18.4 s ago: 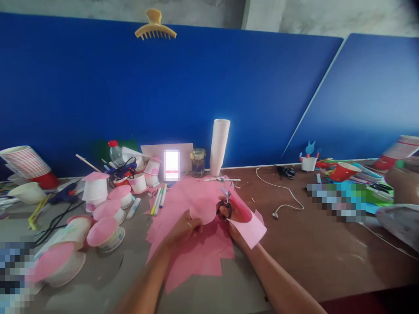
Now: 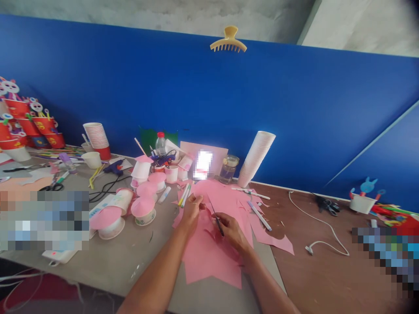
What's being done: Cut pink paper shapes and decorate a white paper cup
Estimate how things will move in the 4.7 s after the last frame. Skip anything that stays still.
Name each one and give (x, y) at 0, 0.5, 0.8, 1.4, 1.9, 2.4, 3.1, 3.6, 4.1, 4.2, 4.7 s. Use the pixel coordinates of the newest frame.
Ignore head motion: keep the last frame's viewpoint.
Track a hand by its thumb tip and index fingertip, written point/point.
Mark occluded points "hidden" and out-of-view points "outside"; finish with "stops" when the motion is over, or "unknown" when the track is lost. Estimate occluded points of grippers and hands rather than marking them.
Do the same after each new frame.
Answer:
black-handled scissors: (217, 220) (217, 220) (217, 220) (216, 219) (218, 221) (225, 211) (221, 218) stops
right hand: (214, 220)/(212, 223) (214, 220)/(212, 223) (214, 220)/(211, 223) (214, 221)/(211, 221) (214, 222)/(211, 220) (223, 213)/(222, 210) (218, 222)/(215, 221) stops

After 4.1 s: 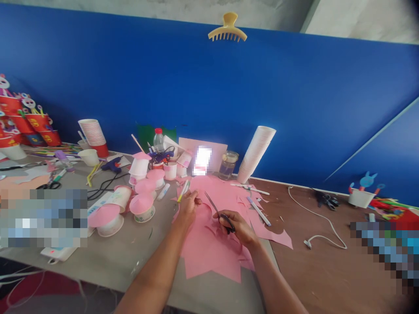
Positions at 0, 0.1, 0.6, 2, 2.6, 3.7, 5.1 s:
black-handled scissors: (220, 215) (220, 216) (220, 215) (218, 214) (225, 209) (222, 206) (219, 211)
pink paper circle: (200, 186) (200, 186) (201, 187) (202, 186) (199, 186) (210, 190) (213, 192)
left hand: (200, 190)/(194, 196) (200, 190)/(194, 195) (203, 191)/(197, 197) (204, 192)/(199, 198) (199, 188)/(194, 194) (210, 195)/(205, 200) (210, 196)/(205, 201)
right hand: (219, 217)/(215, 219) (219, 218)/(215, 219) (219, 217)/(213, 217) (216, 217)/(213, 216) (223, 212)/(223, 205) (225, 206)/(223, 200) (226, 207)/(222, 202)

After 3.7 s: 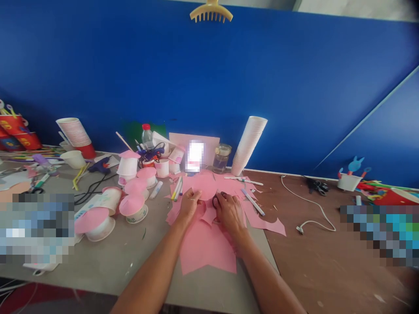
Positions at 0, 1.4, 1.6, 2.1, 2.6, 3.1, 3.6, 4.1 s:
pink paper circle: (204, 186) (206, 187) (208, 189) (214, 193) (213, 196) stops
left hand: (203, 191)/(199, 196) (204, 191)/(199, 197) (206, 194)/(200, 200) (213, 198)/(212, 198) (216, 200)/(215, 203) (219, 202)/(220, 203) (216, 202)/(215, 203) (214, 202)/(212, 203)

